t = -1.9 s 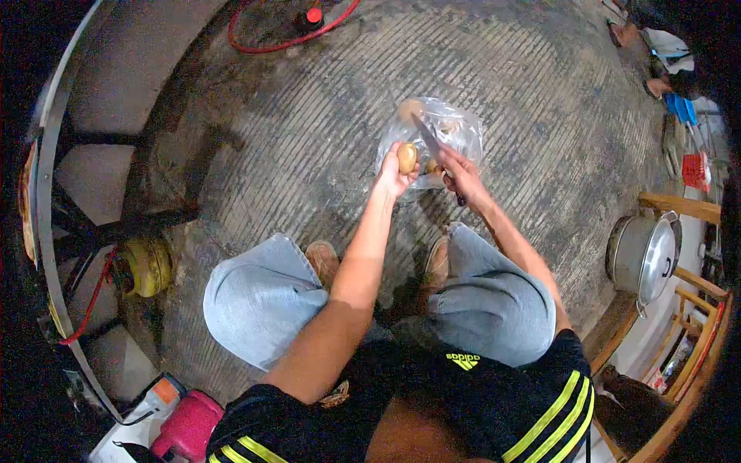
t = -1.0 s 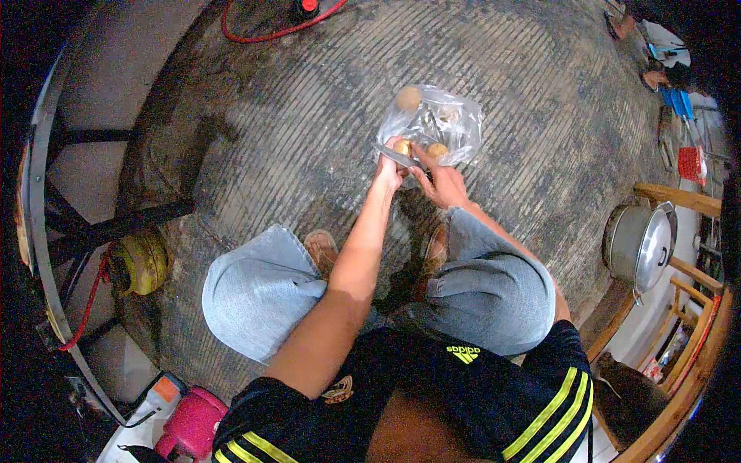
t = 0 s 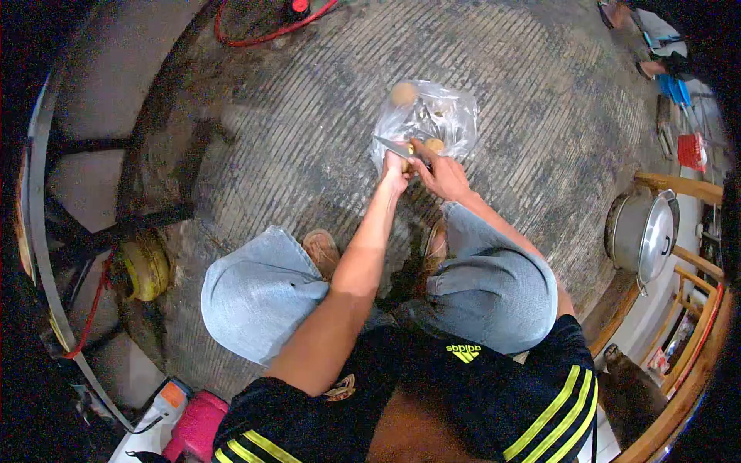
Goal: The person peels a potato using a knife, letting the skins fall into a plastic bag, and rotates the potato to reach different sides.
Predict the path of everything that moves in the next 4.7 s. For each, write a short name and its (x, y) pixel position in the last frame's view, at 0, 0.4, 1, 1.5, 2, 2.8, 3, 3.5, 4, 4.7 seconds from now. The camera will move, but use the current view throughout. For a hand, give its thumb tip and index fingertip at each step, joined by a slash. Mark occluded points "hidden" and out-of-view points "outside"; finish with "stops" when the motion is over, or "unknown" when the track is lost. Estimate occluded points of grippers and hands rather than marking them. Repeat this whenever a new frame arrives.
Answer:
small kitchen knife with dark handle: (405, 154) (410, 146) (404, 147) (415, 137) (403, 152) (408, 141) (406, 149) (407, 145) stops
left hand: (399, 140)/(405, 146) (399, 138)/(411, 146) (394, 141)/(405, 147) (398, 134)/(407, 143) (392, 130)/(401, 135) (400, 135)/(410, 138) (395, 132)/(401, 134) (393, 130)/(402, 133) (397, 133)/(406, 136) (393, 129)/(400, 131)
right hand: (414, 161)/(417, 141) (419, 153)/(423, 138) (413, 157)/(415, 144) (424, 147)/(424, 127) (413, 163)/(412, 139) (417, 151)/(420, 138) (416, 161)/(412, 139) (418, 156)/(414, 135) stops

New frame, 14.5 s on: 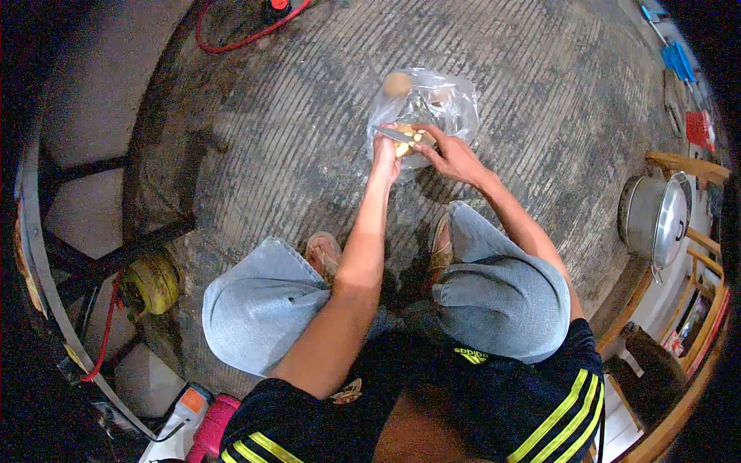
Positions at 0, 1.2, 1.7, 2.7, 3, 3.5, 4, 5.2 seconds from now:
yellow-brown potato: (403, 142) (408, 148) (400, 145) (388, 133) (396, 136) (387, 134) (400, 136) (397, 146)
small kitchen knife with dark handle: (406, 139) (407, 131) (410, 136) (429, 108) (419, 118) (399, 127) (384, 137) (387, 138)
left hand: (390, 123)/(399, 125) (398, 128)/(406, 129) (390, 125)/(397, 128) (365, 124)/(385, 116) (375, 124)/(391, 115) (368, 119)/(385, 119) (379, 124)/(397, 124) (375, 129)/(391, 129)
right hand: (419, 148)/(419, 131) (420, 141)/(419, 133) (423, 144)/(414, 134) (426, 115)/(423, 110) (428, 129)/(418, 111) (402, 145)/(410, 126) (389, 153)/(398, 130) (392, 149)/(398, 127)

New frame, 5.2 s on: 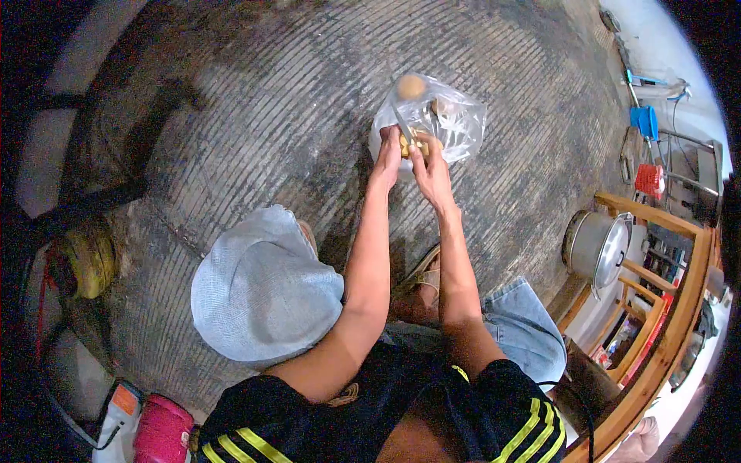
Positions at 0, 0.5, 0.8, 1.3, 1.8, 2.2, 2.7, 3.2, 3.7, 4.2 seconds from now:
yellow-brown potato: (405, 146) (404, 141) (399, 141) (398, 141) (396, 143) (393, 144) (391, 131) (393, 133) (400, 138) (398, 138)
left hand: (391, 124)/(401, 128) (386, 124)/(398, 127) (380, 124)/(395, 125) (385, 124)/(396, 128) (387, 122)/(403, 126) (386, 125)/(402, 126) (376, 115)/(390, 116) (376, 119)/(392, 120) (390, 121)/(399, 123) (387, 122)/(395, 121)
right hand: (413, 148)/(422, 129) (407, 149)/(414, 134) (408, 147)/(414, 127) (407, 145)/(411, 128) (411, 148)/(411, 137) (408, 146)/(406, 137) (416, 141)/(417, 127) (404, 149)/(407, 125) (411, 136)/(417, 125) (411, 139)/(413, 127)

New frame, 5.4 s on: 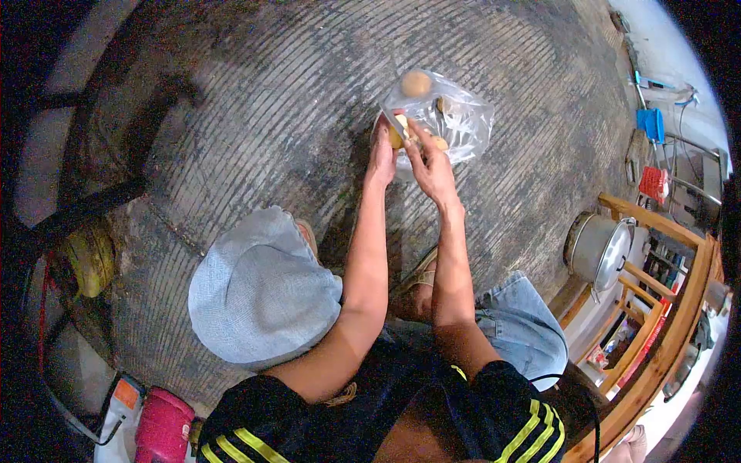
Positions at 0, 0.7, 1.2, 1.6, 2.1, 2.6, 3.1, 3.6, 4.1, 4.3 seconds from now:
yellow-brown potato: (397, 132) (399, 135) (397, 135) (391, 130) (387, 125) (402, 129) (402, 130) (412, 136) (413, 141) (408, 136)
small kitchen knife with dark handle: (402, 134) (401, 133) (409, 134) (407, 130) (392, 141) (404, 137) (405, 140) (410, 138) (420, 131) (412, 141)
left hand: (383, 118)/(402, 116) (389, 118)/(405, 121) (384, 116)/(396, 115) (373, 113)/(388, 117) (365, 111)/(393, 117) (387, 114)/(404, 119) (385, 117)/(399, 122) (393, 120)/(402, 129) (401, 120)/(416, 127) (388, 116)/(403, 123)
right hand: (409, 144)/(414, 123) (409, 144)/(416, 128) (412, 146)/(415, 128) (411, 144)/(413, 126) (403, 158)/(407, 131) (414, 157)/(418, 132) (414, 155)/(418, 130) (415, 150)/(425, 137) (426, 146)/(430, 135) (418, 153)/(423, 134)

